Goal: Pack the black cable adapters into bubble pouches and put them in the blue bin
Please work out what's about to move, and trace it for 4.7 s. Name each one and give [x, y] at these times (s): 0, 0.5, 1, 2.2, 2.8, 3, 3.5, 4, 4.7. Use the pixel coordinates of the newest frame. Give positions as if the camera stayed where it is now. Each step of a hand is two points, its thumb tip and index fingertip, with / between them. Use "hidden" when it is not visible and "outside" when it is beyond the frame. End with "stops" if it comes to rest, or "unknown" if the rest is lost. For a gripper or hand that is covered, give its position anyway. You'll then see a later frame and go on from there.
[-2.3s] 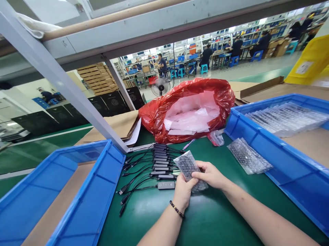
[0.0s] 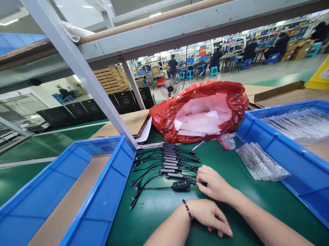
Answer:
black cable adapter: [181, 184] [196, 171] [197, 173] [194, 173] [202, 177] [203, 179] [207, 181] [199, 176] [203, 177]
left hand: [237, 235]/[233, 238] [199, 172]/[200, 162] [195, 170]/[196, 162] [199, 168]/[197, 166] [206, 172]/[206, 172] [207, 173]/[207, 176] [215, 181]/[211, 182] [204, 171]/[203, 174] [212, 174]/[209, 174]
right hand: [200, 181]/[200, 186] [210, 174]/[205, 169] [209, 164]/[206, 161] [207, 173]/[206, 176] [205, 169]/[204, 174] [206, 169]/[204, 172] [207, 166]/[208, 171] [220, 155]/[219, 157] [207, 167]/[196, 168]

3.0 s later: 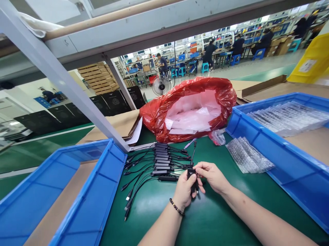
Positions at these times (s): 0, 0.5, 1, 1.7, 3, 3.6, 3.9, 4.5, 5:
black cable adapter: [192, 179] [196, 181] [188, 177] [193, 177] [199, 182] [203, 182] [191, 171] [187, 170] [187, 169]
left hand: [196, 173]/[197, 175] [204, 179]/[201, 180] [194, 170]/[193, 173] [201, 173]/[199, 173] [211, 187]/[206, 178] [214, 194]/[212, 192] [201, 179]/[200, 180] [198, 176]/[197, 177] [197, 173]/[194, 174]
right hand: [195, 169]/[194, 172] [196, 166]/[197, 170] [208, 153]/[208, 155] [196, 166]/[186, 167] [194, 176]/[193, 182] [201, 168]/[202, 178] [205, 139]/[204, 136] [203, 129]/[206, 127] [199, 167]/[197, 171]

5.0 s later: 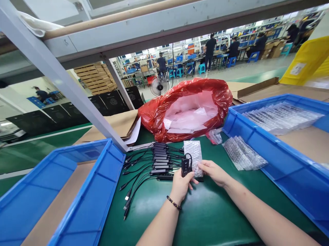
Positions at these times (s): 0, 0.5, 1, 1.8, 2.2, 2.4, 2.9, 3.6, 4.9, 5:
black cable adapter: [186, 167] [182, 166] [185, 167] [197, 176] [196, 175] [197, 177] hidden hidden hidden hidden
clear bubble pouch: [193, 157] [190, 154] [191, 156] [205, 151] [205, 154] [203, 157] [187, 156] [178, 164] [186, 169] [186, 172]
left hand: [195, 171]/[192, 172] [193, 169]/[191, 169] [195, 172]/[193, 172] [205, 185]/[201, 176] [204, 182]/[199, 168] [206, 185]/[200, 171] [196, 172]/[195, 170] [183, 164]/[185, 163] [186, 166]/[188, 164] [182, 164]/[183, 164]
right hand: [197, 165]/[195, 169] [194, 171]/[190, 159] [200, 167]/[194, 164] [205, 158]/[201, 159] [203, 160]/[202, 168] [206, 160]/[198, 156] [192, 184]/[198, 152] [193, 178]/[190, 160] [194, 180]/[188, 167] [195, 181]/[187, 168]

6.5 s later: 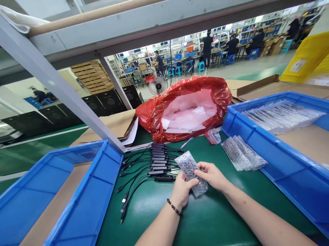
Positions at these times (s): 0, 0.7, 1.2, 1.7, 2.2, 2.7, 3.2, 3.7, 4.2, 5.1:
clear bubble pouch: [191, 174] [222, 158] [229, 149] [227, 155] stops
black cable adapter: [164, 179] [164, 179] [164, 179] [164, 179] [169, 180] [182, 169] [173, 165] [179, 167] [176, 169] [187, 174]
left hand: [200, 180]/[194, 168] [199, 177]/[198, 174] [199, 177]/[197, 176] [218, 225]/[214, 227] [215, 212]/[214, 216] [183, 167]/[189, 165] [172, 172]/[175, 159] [182, 168]/[164, 156] [176, 166]/[176, 163] [194, 172]/[192, 173]
right hand: [194, 172]/[195, 173] [221, 156]/[217, 153] [229, 154]/[229, 152] [197, 164]/[197, 165] [184, 176]/[185, 179] [193, 170]/[192, 171] [198, 160]/[195, 156] [184, 184]/[188, 189] [182, 183]/[190, 191] [194, 165]/[191, 167]

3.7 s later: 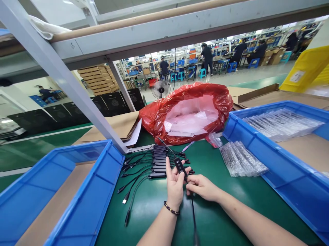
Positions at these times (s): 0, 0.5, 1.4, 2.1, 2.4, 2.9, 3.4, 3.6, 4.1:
black cable adapter: [181, 169] [178, 171] [189, 176] [191, 185] [191, 185] [196, 186] [185, 178] [182, 177] [196, 183]
left hand: [184, 170]/[167, 158] [179, 168]/[178, 165] [195, 175]/[194, 176] [195, 176]/[194, 179] [196, 178]/[195, 180] [205, 184]/[200, 187] [190, 171]/[189, 175] [184, 168]/[186, 169] [201, 178]/[200, 181]
right hand: [186, 187]/[189, 192] [184, 185]/[191, 194] [196, 168]/[192, 170] [193, 174]/[195, 174] [194, 174]/[196, 177] [205, 157]/[201, 158] [199, 161]/[201, 163] [187, 179]/[190, 179] [192, 180]/[185, 173]

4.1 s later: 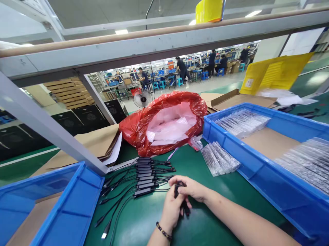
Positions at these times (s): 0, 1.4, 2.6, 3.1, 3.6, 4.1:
black cable adapter: [180, 193] hidden [177, 184] [182, 189] [179, 187] [178, 189]
clear bubble pouch: hidden hidden [188, 157] [186, 162] [185, 161] [182, 172]
right hand: [176, 191]/[170, 184] [183, 139]/[181, 138] [190, 160]/[189, 162] [187, 165]/[186, 167] [187, 165]/[187, 167] [185, 169]/[184, 171]

